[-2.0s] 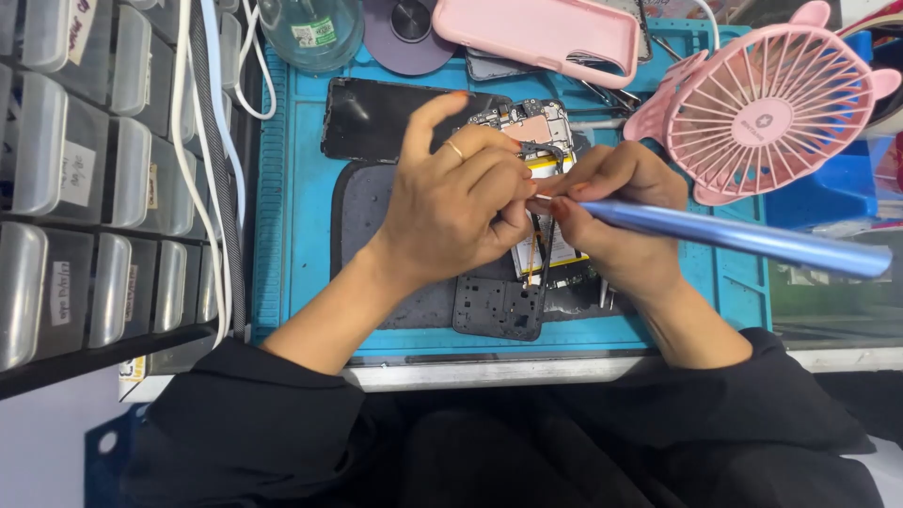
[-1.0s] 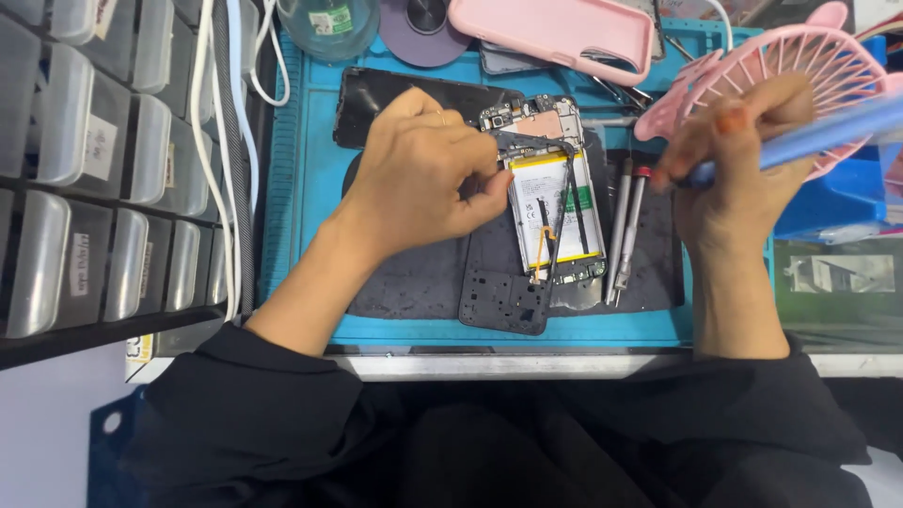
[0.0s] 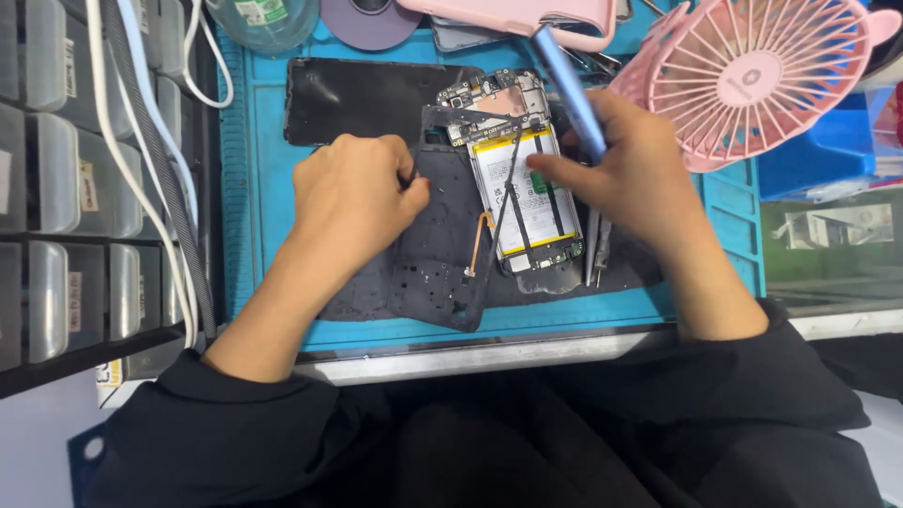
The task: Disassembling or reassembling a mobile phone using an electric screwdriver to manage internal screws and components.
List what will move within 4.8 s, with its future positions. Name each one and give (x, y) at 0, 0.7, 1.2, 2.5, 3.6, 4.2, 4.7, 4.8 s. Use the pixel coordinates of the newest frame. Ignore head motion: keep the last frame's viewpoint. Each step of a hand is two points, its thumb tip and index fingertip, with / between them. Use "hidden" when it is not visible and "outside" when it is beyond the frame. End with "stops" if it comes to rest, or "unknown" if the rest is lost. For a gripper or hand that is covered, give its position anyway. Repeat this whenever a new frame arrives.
blue electric screwdriver: (570, 92) (730, 36) (699, 63) (710, 71) (678, 86) (711, 86) (743, 107) (742, 109)
phone body with battery: (518, 181) (628, 108) (596, 106) (560, 153) (550, 141) (523, 147) (537, 199) (546, 203)
black plastic phone frame: (451, 219) (427, 224) (446, 212) (439, 185) stops
left hand: (416, 182)/(402, 185) (383, 190)/(351, 203) (407, 143)/(368, 166) (523, 223)/(521, 153) (517, 217)/(507, 141) (506, 203)/(492, 143) (531, 221)/(511, 135) (541, 234)/(502, 144)
right hand: (534, 166)/(560, 113) (638, 98)/(660, 66) (615, 96)/(642, 51) (608, 89)/(632, 83) (665, 100)/(660, 93) (694, 81)/(661, 64) (739, 55)/(725, 56) (741, 57)/(736, 56)

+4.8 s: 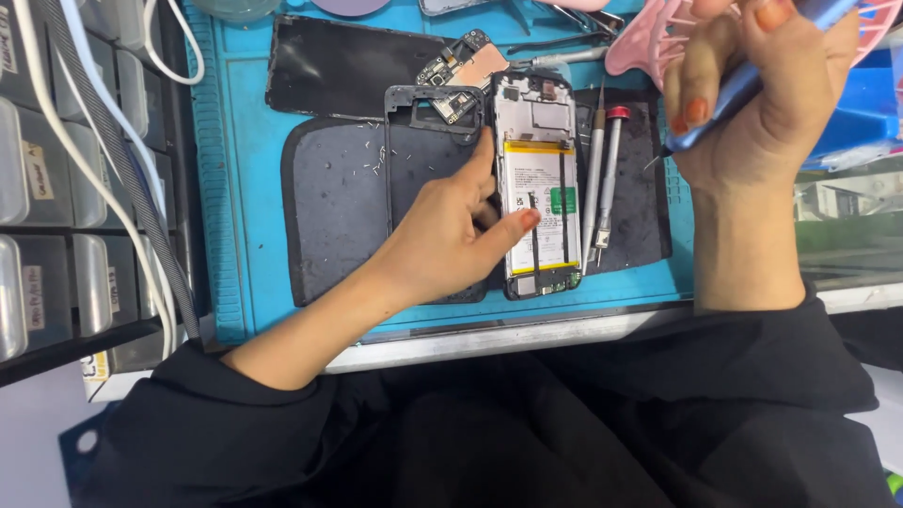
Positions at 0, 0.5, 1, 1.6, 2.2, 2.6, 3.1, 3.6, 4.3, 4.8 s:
blue electric screwdriver: (755, 73) (720, 67) (709, 68) (703, 92) (700, 78) (694, 83) (686, 80) (697, 60) (720, 88) (685, 95)
phone body with battery: (539, 183) (538, 194) (525, 203) stops
black plastic phone frame: (427, 162) (427, 162) (427, 162) (426, 195) (421, 172) (427, 195) (399, 195) (408, 200) (362, 169) (350, 172)
left hand: (536, 217)/(493, 120) (492, 206)/(517, 170) (455, 137)/(405, 47) (399, 89)/(397, 76) (382, 58)/(396, 35) (383, 64)/(400, 43) (356, 62)/(381, 40) (345, 64)/(385, 24) (365, 40)/(362, 32) (375, 49)/(367, 39)
right hand: (755, 13)/(749, 12) outside/(650, 42) outside/(677, 41) outside outside outside outside (743, 11)/outside (813, 16)/(690, 16) (652, 81)/(633, 77)

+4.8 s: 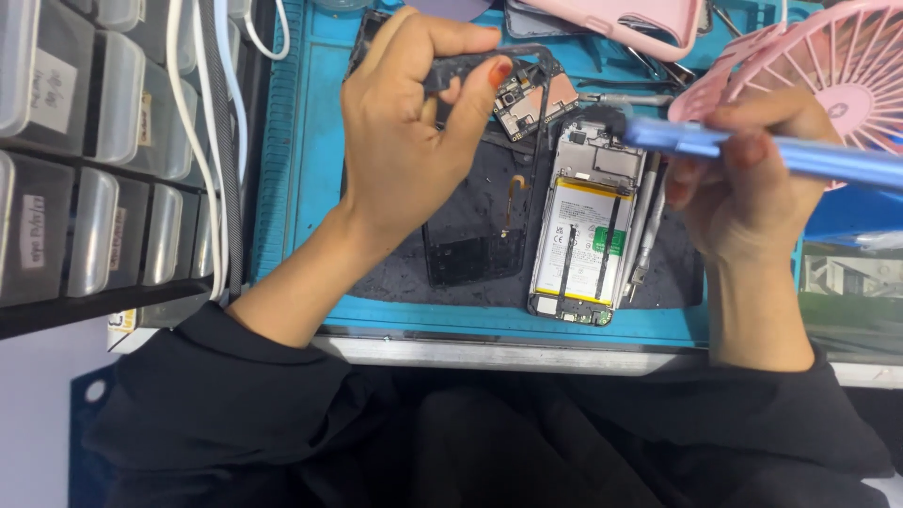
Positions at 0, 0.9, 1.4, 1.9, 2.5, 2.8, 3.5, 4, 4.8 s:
blue electric screwdriver: (769, 152) (634, 186) (643, 203) (627, 193) (610, 201) (611, 203) (635, 162) (748, 172) (749, 159)
black plastic phone frame: (484, 169) (488, 171) (496, 172) (509, 178) (511, 181) (514, 182) (501, 163) (480, 182) (479, 216)
left hand: (495, 59)/(487, 48) (486, 51)/(484, 32) (485, 36)/(486, 15) (501, 50)/(506, 26) (502, 56)/(510, 33) (507, 58)/(514, 39) (444, 50)/(476, 28) (490, 61)/(506, 51) (515, 96)/(543, 85)
right hand: (743, 135)/(716, 128) (569, 200)/(605, 165) (576, 234)/(615, 180) (575, 246)/(601, 179) (554, 268)/(589, 185) (560, 265)/(591, 188) (560, 192)/(625, 146) (759, 159)/(715, 127) (732, 165)/(702, 130)

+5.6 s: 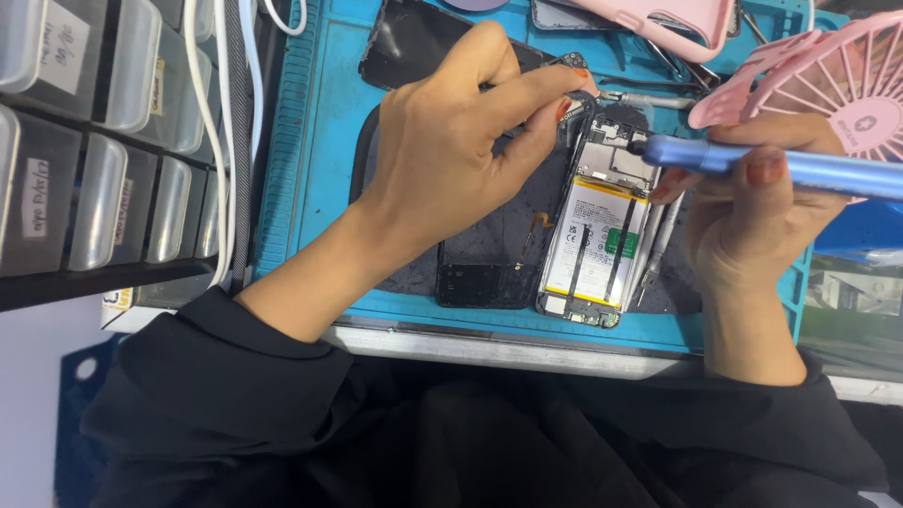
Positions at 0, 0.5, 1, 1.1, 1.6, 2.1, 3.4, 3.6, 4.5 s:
blue electric screwdriver: (783, 165) (784, 170) (783, 171) (780, 174) (781, 176) (776, 186) (772, 188) stops
right hand: (766, 159)/(726, 144) (762, 162)/(719, 147) (758, 168)/(720, 150) (746, 161)/(710, 155) (752, 173)/(712, 157) (741, 174)/(714, 164) (733, 175)/(710, 165) (734, 172)/(701, 169) (724, 174)/(700, 169)

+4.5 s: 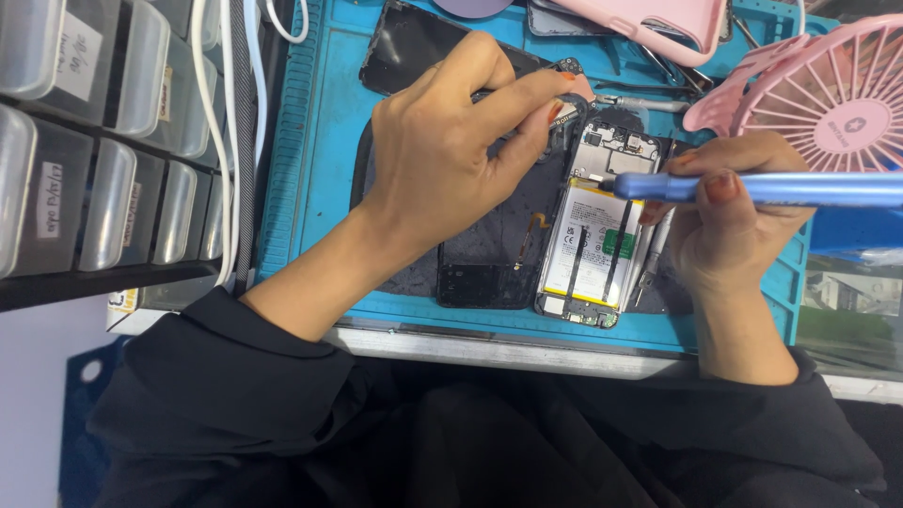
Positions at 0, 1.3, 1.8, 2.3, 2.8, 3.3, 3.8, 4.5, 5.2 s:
blue electric screwdriver: (759, 189) (752, 212) (752, 210) (731, 205) (822, 184) (798, 180) (673, 255) (675, 249) (679, 247)
black plastic phone frame: (504, 209) (500, 203) (500, 196) (540, 150) (602, 191) (596, 192) (617, 139) (624, 132) (627, 131)
left hand: (539, 87)/(573, 81) (539, 86)/(558, 74) (542, 81)/(551, 65) (440, 18)/outside (496, 45)/(508, 29) (538, 149)/(562, 144) (526, 114)/(547, 101) stops
right hand: (716, 175)/(693, 171) (703, 195)/(683, 186) (700, 198)/(680, 191) (672, 178)/(723, 156) (768, 122)/(819, 120) (747, 132)/(805, 121) (631, 213)/(686, 209) (633, 206)/(690, 205) (637, 205)/(694, 208)

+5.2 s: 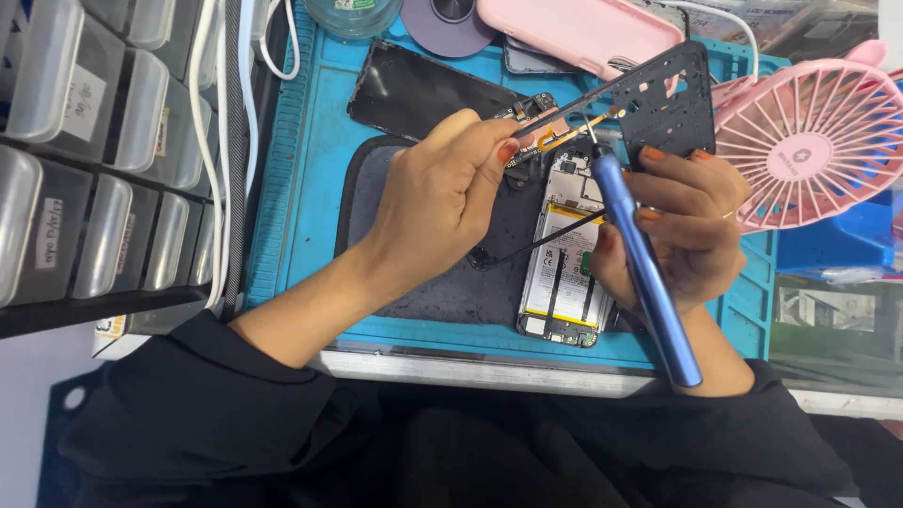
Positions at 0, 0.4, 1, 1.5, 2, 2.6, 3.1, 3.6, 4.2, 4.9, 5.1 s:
blue electric screwdriver: (645, 265) (650, 264) (646, 265) (653, 267) (649, 265) (649, 269) (652, 265) (657, 269) (747, 229) (762, 244) (741, 244)
black plastic phone frame: (593, 159) (592, 161) (592, 161) (591, 162) (590, 162) (592, 162) (592, 162) (594, 163) (591, 197) (568, 209) (568, 210)
left hand: (502, 147)/(523, 130) (501, 150)/(524, 130) (501, 150)/(524, 130) (501, 150)/(522, 133) (502, 150)/(524, 133) (503, 151)/(524, 134) (504, 153)/(527, 134) (505, 152)/(524, 134) (507, 175)/(512, 198) (518, 198)/(543, 152) (518, 200)/(541, 154)
right hand: (605, 227)/(657, 229) (612, 227)/(667, 227) (608, 230)/(661, 229) (616, 230)/(672, 229) (612, 228)/(668, 226) (612, 235)/(663, 235) (616, 229)/(670, 228) (622, 231)/(672, 231) (710, 193)/(741, 161) (664, 193)/(685, 175) (641, 190)/(668, 179)

